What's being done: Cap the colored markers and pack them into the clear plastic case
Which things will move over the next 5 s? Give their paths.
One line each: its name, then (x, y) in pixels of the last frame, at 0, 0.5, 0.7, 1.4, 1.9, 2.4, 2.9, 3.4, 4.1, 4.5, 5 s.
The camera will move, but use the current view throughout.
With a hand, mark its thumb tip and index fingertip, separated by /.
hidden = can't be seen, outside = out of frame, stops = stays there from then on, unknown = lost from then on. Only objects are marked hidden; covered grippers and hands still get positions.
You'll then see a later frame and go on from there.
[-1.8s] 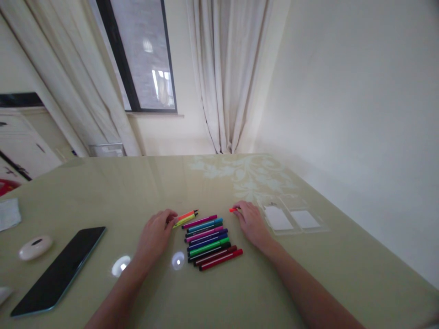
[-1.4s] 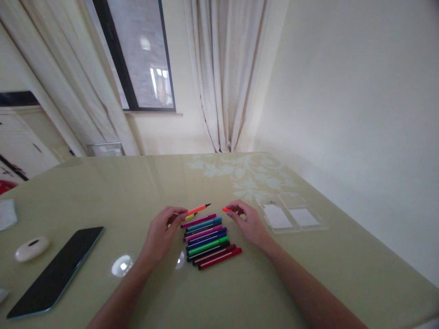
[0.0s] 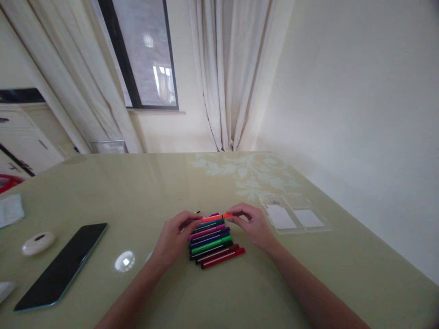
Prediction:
yellow marker: (197, 213) (197, 213) (197, 213) (190, 215) (187, 214) (205, 214) (209, 217) (213, 218) (210, 219) (212, 220) (199, 221)
yellow marker cap: hidden (244, 203) (243, 204) (241, 207) (230, 209) (226, 210) (225, 216) (225, 215) hidden hidden hidden
red marker: (223, 259) (223, 259) (223, 259) (223, 259) (223, 259) (223, 259) (223, 259) (223, 259) (223, 259) (237, 252) (224, 253)
black marker: (211, 250) (211, 250) (211, 250) (211, 250) (211, 250) (211, 250) (211, 250) (211, 250) (211, 250) (222, 247) (217, 244)
bright green marker: (211, 245) (211, 245) (211, 245) (211, 245) (211, 245) (211, 245) (211, 245) (211, 245) (211, 245) (222, 240) (217, 240)
dark blue marker: (209, 240) (209, 240) (209, 240) (209, 240) (209, 240) (209, 240) (209, 240) (209, 240) (209, 240) (223, 235) hidden
dark purple marker: (210, 236) (210, 236) (210, 236) (210, 236) (210, 236) (210, 236) (210, 236) (210, 236) (210, 236) (222, 231) hidden
pink marker: (207, 232) (207, 232) (207, 232) (207, 232) (207, 232) (207, 232) (207, 232) (207, 232) (207, 232) (221, 228) hidden
light blue marker: (209, 225) (209, 225) (209, 225) (209, 225) (209, 225) (209, 225) (209, 225) (209, 225) (209, 225) (224, 225) hidden
magenta marker: (213, 215) (213, 215) (213, 215) (213, 215) (213, 215) (213, 215) (213, 215) (213, 215) (213, 215) (195, 220) (197, 217)
left hand: (201, 221)/(203, 220) (204, 224)/(207, 222) (202, 221)/(204, 220) (183, 216)/(185, 217) (177, 215)/(179, 217) (194, 218)/(197, 216) (198, 220)/(201, 219) (200, 222)/(202, 222) (198, 222)/(202, 217) (229, 247)/(219, 214) (227, 251)/(217, 214)
right hand: (227, 217)/(226, 215) (225, 220)/(224, 220) (236, 205)/(232, 206) (244, 209)/(239, 207) (232, 209)/(232, 208) (227, 213)/(227, 209) (226, 215)/(224, 213) (226, 214)/(224, 213) (229, 209)/(222, 207) (226, 207)/(219, 205) (221, 210)/(215, 203)

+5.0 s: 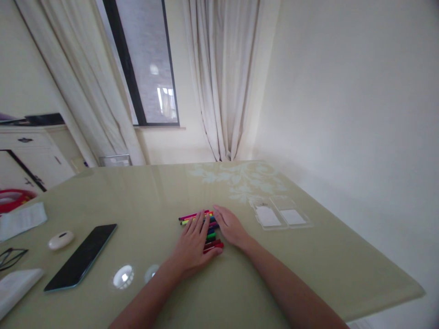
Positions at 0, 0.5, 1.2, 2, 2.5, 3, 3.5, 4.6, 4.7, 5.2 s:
orange marker: hidden (197, 211) (180, 207) (175, 209) stops
yellow marker: (195, 219) (183, 219) (165, 216) (171, 213) stops
red marker: (216, 247) hidden hidden (194, 231) (195, 231) (201, 225) (208, 221) (209, 226) stops
brown marker: (211, 244) hidden hidden hidden (158, 237) stops
black marker: (211, 240) hidden hidden (154, 231) stops
bright green marker: (211, 237) (191, 236) (174, 230) (156, 226) stops
magenta marker: (193, 216) (192, 211) (173, 208) stops
clear plastic case: (279, 214) (279, 214) (261, 213) (229, 225) stops
left hand: (220, 248)/(212, 216) (218, 233)/(206, 211) (199, 223)/(187, 206) (196, 228)/(198, 229) (198, 212)/(200, 213) (194, 211)/(192, 211) (200, 219)/(201, 210) (206, 232)/(212, 230) (206, 233)/(212, 232) (208, 234)/(214, 235)
right hand: (214, 211)/(210, 206) (219, 207)/(217, 198) (255, 205)/(253, 203) (228, 217)/(225, 213) (216, 216)/(213, 209) (204, 230)/(204, 224) (209, 223)/(210, 220) (211, 228)/(208, 228) stops

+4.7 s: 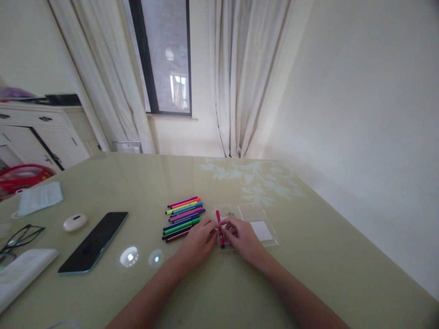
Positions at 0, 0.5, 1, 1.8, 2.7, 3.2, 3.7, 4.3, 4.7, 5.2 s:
brown marker: (178, 237) (178, 237) (178, 237) (214, 233) (222, 225) (227, 229) (224, 229) (224, 228) (224, 229) (223, 220)
black marker: (178, 233) (178, 233) (178, 233) (178, 233) (178, 233) (178, 233) (178, 233) (178, 233) (178, 233) (196, 226)
left hand: (217, 232)/(223, 232) (219, 234)/(225, 236) (209, 225)/(214, 225) (210, 213)/(211, 208) (215, 218)/(214, 209) (225, 253)/(227, 229) (224, 253)/(227, 228) (224, 252)/(227, 228) (219, 236)/(220, 222) (200, 224)/(199, 226)

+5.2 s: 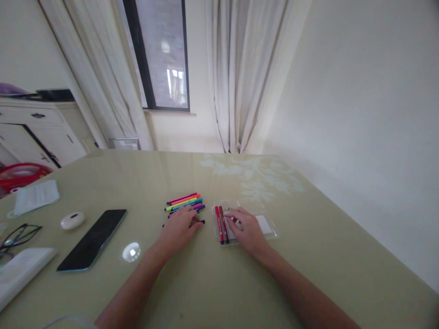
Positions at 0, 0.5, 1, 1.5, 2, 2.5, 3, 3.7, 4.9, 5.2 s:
black marker: (195, 222) (208, 231) (221, 226) (231, 220) stops
bright green marker: (178, 224) (178, 224) (178, 224) (178, 224) (178, 224) (178, 224) (178, 224) (210, 224) (232, 222) (232, 223)
left hand: (200, 220)/(199, 222) (211, 210)/(211, 201) (213, 211)/(212, 203) (227, 247)/(231, 225) (226, 246)/(233, 228) (226, 247)/(233, 232) (200, 216)/(202, 214) (204, 204)/(205, 200) (227, 246)/(235, 229) (227, 246)/(237, 230)
right hand: (228, 219)/(223, 218) (220, 222)/(217, 226) (219, 226)/(222, 223) (230, 218)/(231, 215) (229, 221)/(227, 220) (228, 221)/(227, 227) (230, 216)/(229, 222) (229, 214)/(227, 219) (230, 215)/(231, 216) (231, 218)/(231, 220)

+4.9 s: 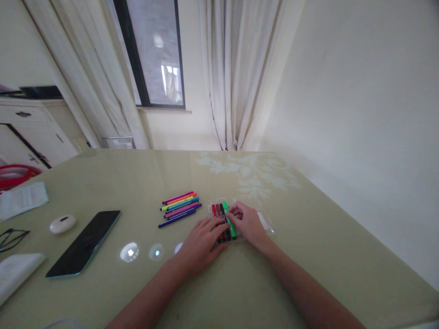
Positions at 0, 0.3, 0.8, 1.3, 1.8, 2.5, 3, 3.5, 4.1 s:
dark blue marker: (177, 218) (177, 218) (177, 218) (191, 218) (214, 228) (235, 212) (233, 220) stops
dark purple marker: (184, 212) (184, 212) (184, 212) (184, 212) (184, 212) (184, 212) (184, 212) (184, 212) (196, 212)
left hand: (225, 244)/(232, 227) (225, 244)/(234, 228) (209, 221)/(213, 216) (196, 216)/(196, 217) (206, 207)/(207, 204) (219, 226)/(222, 218) (228, 246)/(236, 227) (229, 241)/(233, 224) (192, 212)/(191, 212)
right hand: (227, 213)/(228, 213) (229, 215)/(228, 218) (229, 212)/(228, 216) (234, 204)/(233, 207) (223, 213)/(221, 218) (230, 207)/(233, 206) (231, 214)/(232, 216) (231, 214)/(233, 219) (232, 209)/(232, 213)

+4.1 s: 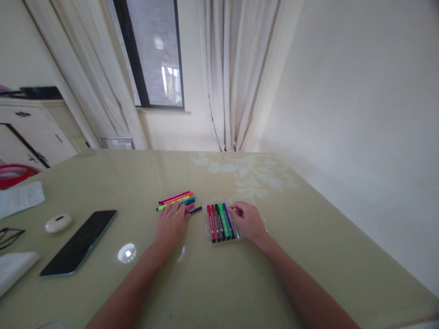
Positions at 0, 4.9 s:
dark purple marker: (192, 212) (232, 219)

